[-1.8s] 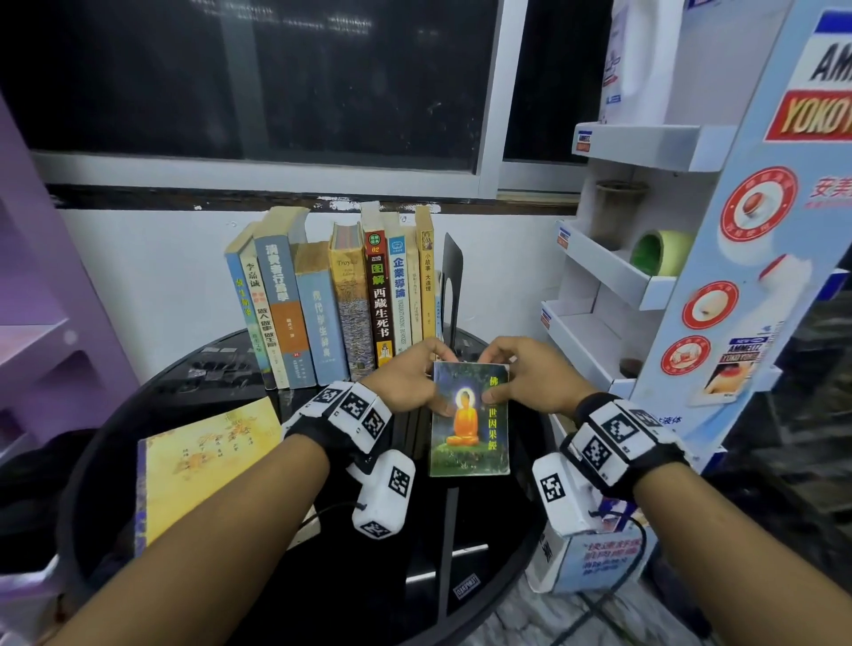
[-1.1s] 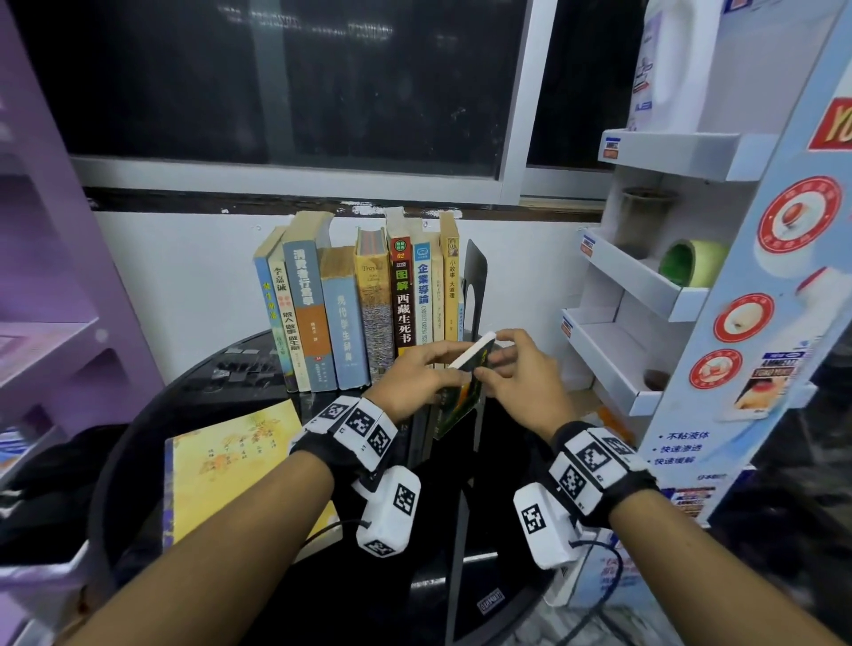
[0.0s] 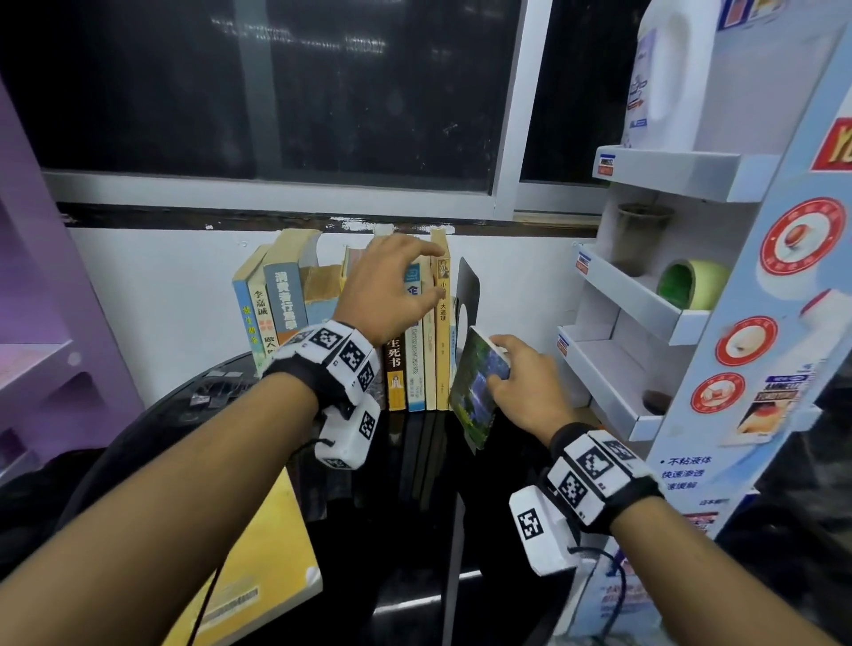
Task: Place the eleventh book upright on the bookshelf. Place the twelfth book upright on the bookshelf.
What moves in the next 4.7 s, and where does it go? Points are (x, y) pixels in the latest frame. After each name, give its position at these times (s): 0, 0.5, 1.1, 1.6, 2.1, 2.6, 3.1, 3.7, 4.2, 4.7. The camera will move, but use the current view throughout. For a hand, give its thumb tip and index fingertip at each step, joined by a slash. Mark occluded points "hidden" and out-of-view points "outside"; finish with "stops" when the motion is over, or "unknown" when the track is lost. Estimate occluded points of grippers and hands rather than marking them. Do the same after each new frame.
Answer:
small green book with Buddha cover: (478, 388) (471, 361) (456, 361) (456, 362) (456, 362) (456, 361) (455, 364) (436, 366) stops
yellow book with dark blue spine: (253, 559) (253, 559) (253, 559) (253, 559) (253, 559) (253, 559) (253, 559) (253, 559) (115, 608) (116, 596)
left hand: (445, 284)/(441, 249) (441, 293)/(436, 250) (441, 292)/(433, 255) (440, 292)/(431, 254) (441, 292)/(432, 253) (440, 290)/(434, 251) (432, 301)/(436, 257) (297, 367)/(305, 356) (197, 469)/(183, 451) (192, 509)/(169, 484)
right hand: (494, 375)/(483, 342) (478, 350)/(468, 330) (449, 363)/(447, 323) (452, 364)/(446, 320) (452, 362)/(448, 318) (451, 360)/(449, 320) (454, 359)/(453, 340) (358, 411)/(372, 388) (234, 473)/(277, 443) (228, 508)/(264, 474)

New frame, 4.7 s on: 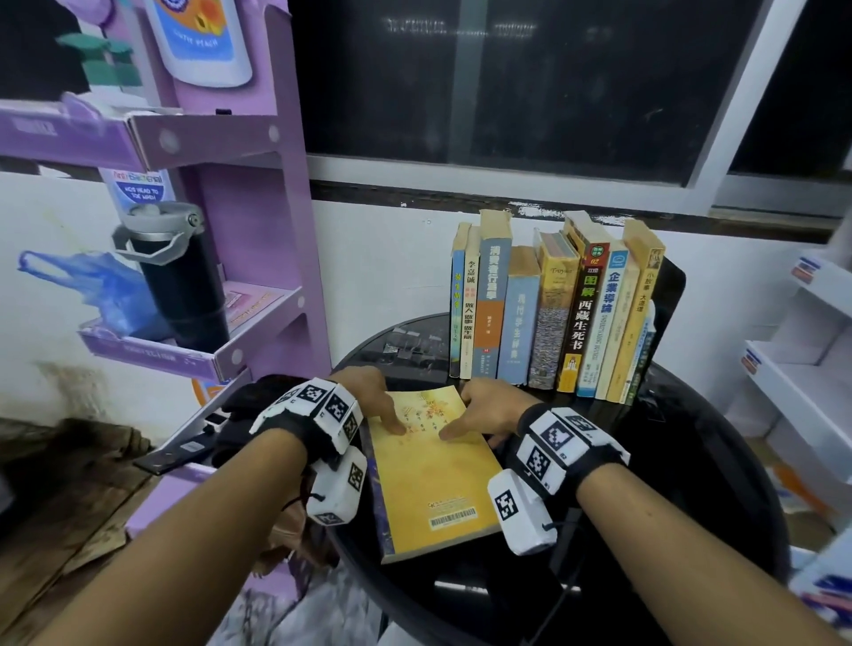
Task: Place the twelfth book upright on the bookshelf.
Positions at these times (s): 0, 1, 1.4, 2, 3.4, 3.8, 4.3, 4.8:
yellow book with dark blue spine: (430, 469) (510, 396) (563, 399) (572, 411) (670, 415) (717, 412) (757, 393) (771, 308)
left hand: (406, 432)/(384, 410) (503, 321)/(499, 291) (568, 327)/(583, 306) (569, 312)/(593, 305) (684, 329)/(658, 296) (683, 288)/(670, 229) (676, 330)/(652, 242) (664, 323)/(630, 242)
right hand: (436, 438)/(456, 420) (517, 366)/(546, 304) (576, 370)/(606, 304) (579, 377)/(600, 305) (702, 379)/(707, 325) (751, 374)/(750, 324) (787, 354)/(794, 308) (798, 266)/(807, 211)

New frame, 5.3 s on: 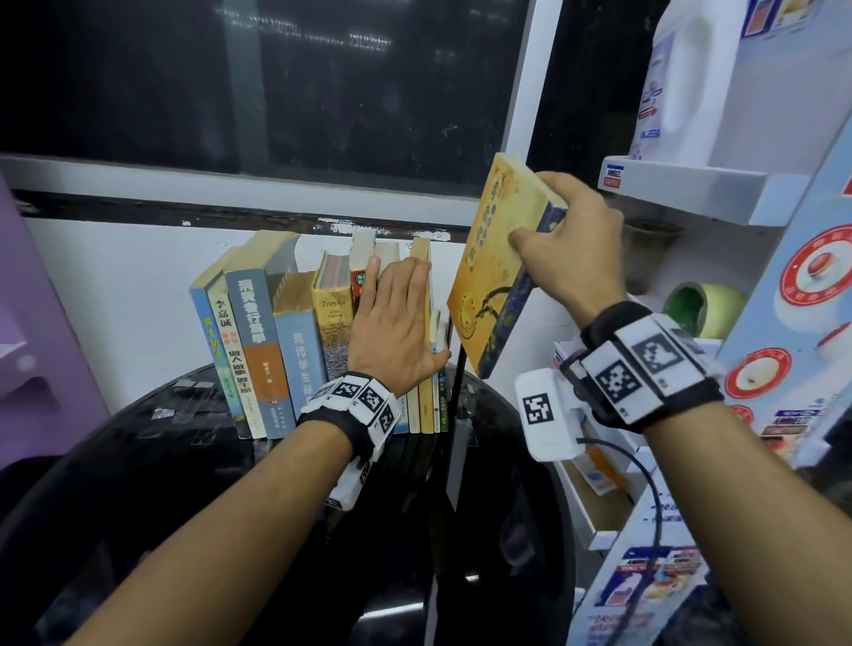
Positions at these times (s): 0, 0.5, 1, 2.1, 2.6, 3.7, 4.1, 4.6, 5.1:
yellow book with dark blue spine: (503, 264) (485, 277) (475, 288) (461, 334) (455, 341) (454, 347) (455, 346) (462, 345) (462, 348)
left hand: (454, 350)/(415, 264) (451, 352)/(418, 267) (452, 366)/(417, 266) (440, 347)/(426, 259) (441, 349)/(427, 260) (439, 351)/(425, 262) (438, 348)/(425, 260) (439, 348)/(426, 262) (443, 349)/(435, 261)
right hand: (520, 222)/(528, 176) (498, 254)/(504, 218) (482, 262)/(493, 228) (462, 326)/(465, 267) (450, 324)/(454, 270) (445, 323)/(444, 283) (444, 325)/(451, 280) (452, 364)/(459, 279) (450, 360)/(454, 276)

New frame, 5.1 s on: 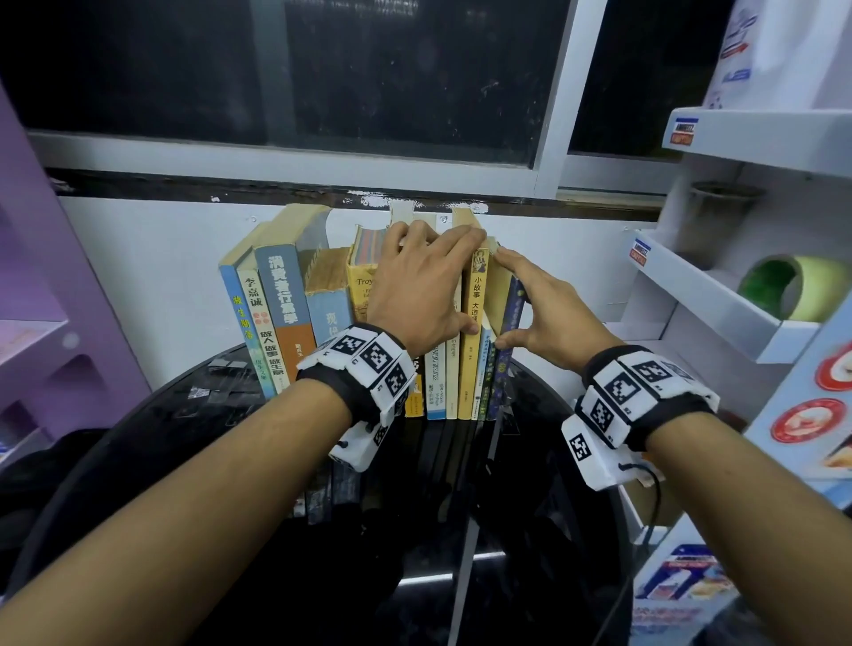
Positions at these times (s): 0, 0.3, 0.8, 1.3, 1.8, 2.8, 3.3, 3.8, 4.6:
left hand: (486, 331)/(478, 234) (484, 328)/(475, 230) (334, 283)/(264, 204) (291, 307)/(251, 260) (316, 302)/(277, 268) (304, 305)/(280, 279) (287, 286)/(268, 260) (258, 272)/(251, 218) (271, 296)/(278, 242)
right hand: (492, 343)/(497, 251) (494, 343)/(499, 248) (477, 339)/(521, 267) (471, 333)/(507, 288) (480, 333)/(512, 297) (469, 334)/(498, 298) (489, 308)/(532, 266) (318, 414)/(291, 347) (293, 419)/(257, 369)

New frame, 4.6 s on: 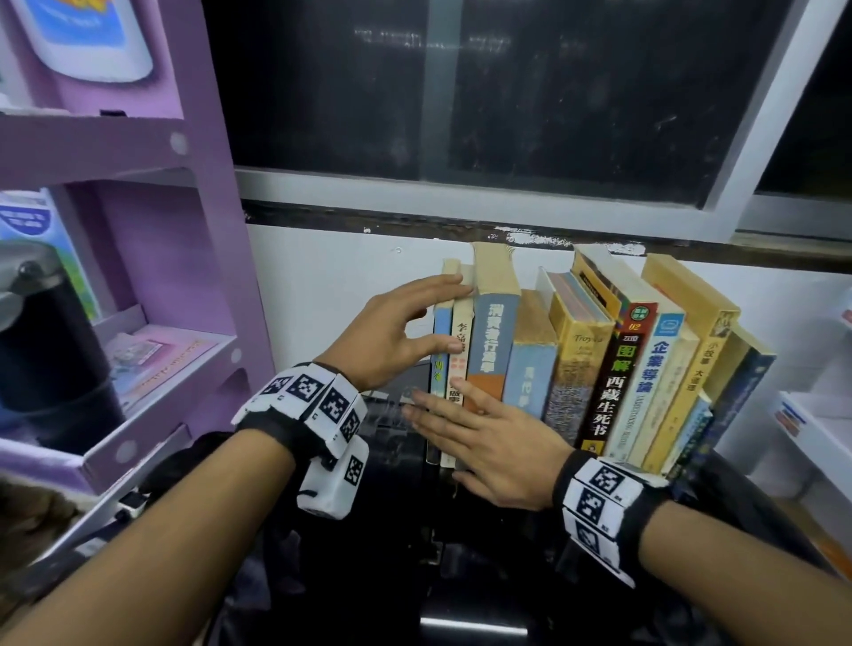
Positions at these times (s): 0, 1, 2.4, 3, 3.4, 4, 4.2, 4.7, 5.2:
left hand: (460, 341)/(469, 285) (456, 334)/(459, 280) (519, 349)/(513, 273) (612, 312)/(614, 257) (662, 344)/(646, 264) (626, 339)/(633, 275) (624, 340)/(633, 274) (681, 326)/(683, 252) (732, 358)/(734, 264)
right hand: (454, 470)/(421, 410) (457, 472)/(419, 407) (502, 468)/(471, 402) (582, 474)/(547, 407) (586, 468)/(556, 398) (581, 467)/(549, 393) (582, 469)/(550, 395) (626, 490)/(590, 422) (632, 497)/(590, 421)

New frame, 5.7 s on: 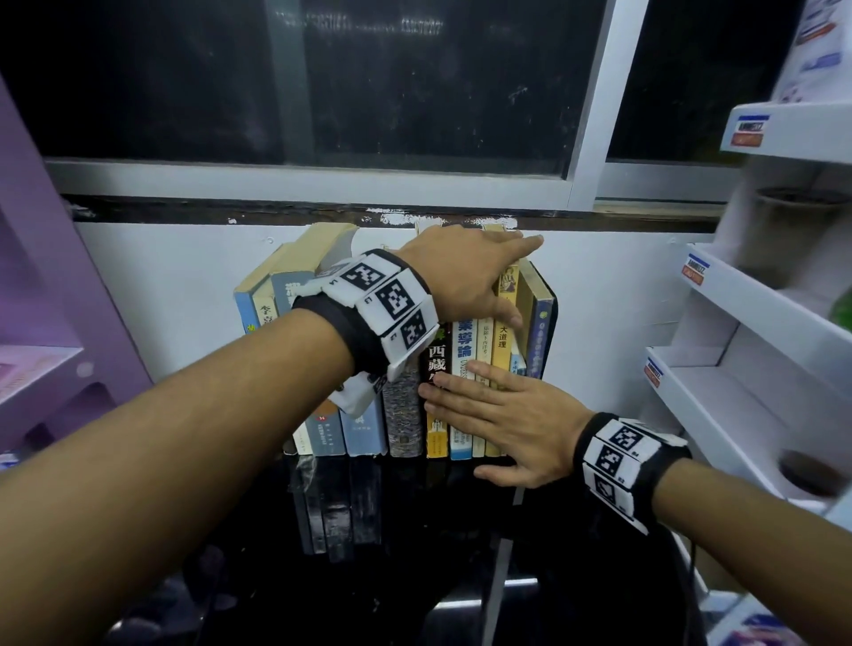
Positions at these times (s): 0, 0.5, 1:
left hand: (528, 312)/(540, 225) (525, 311)/(540, 222) (526, 309)/(535, 243)

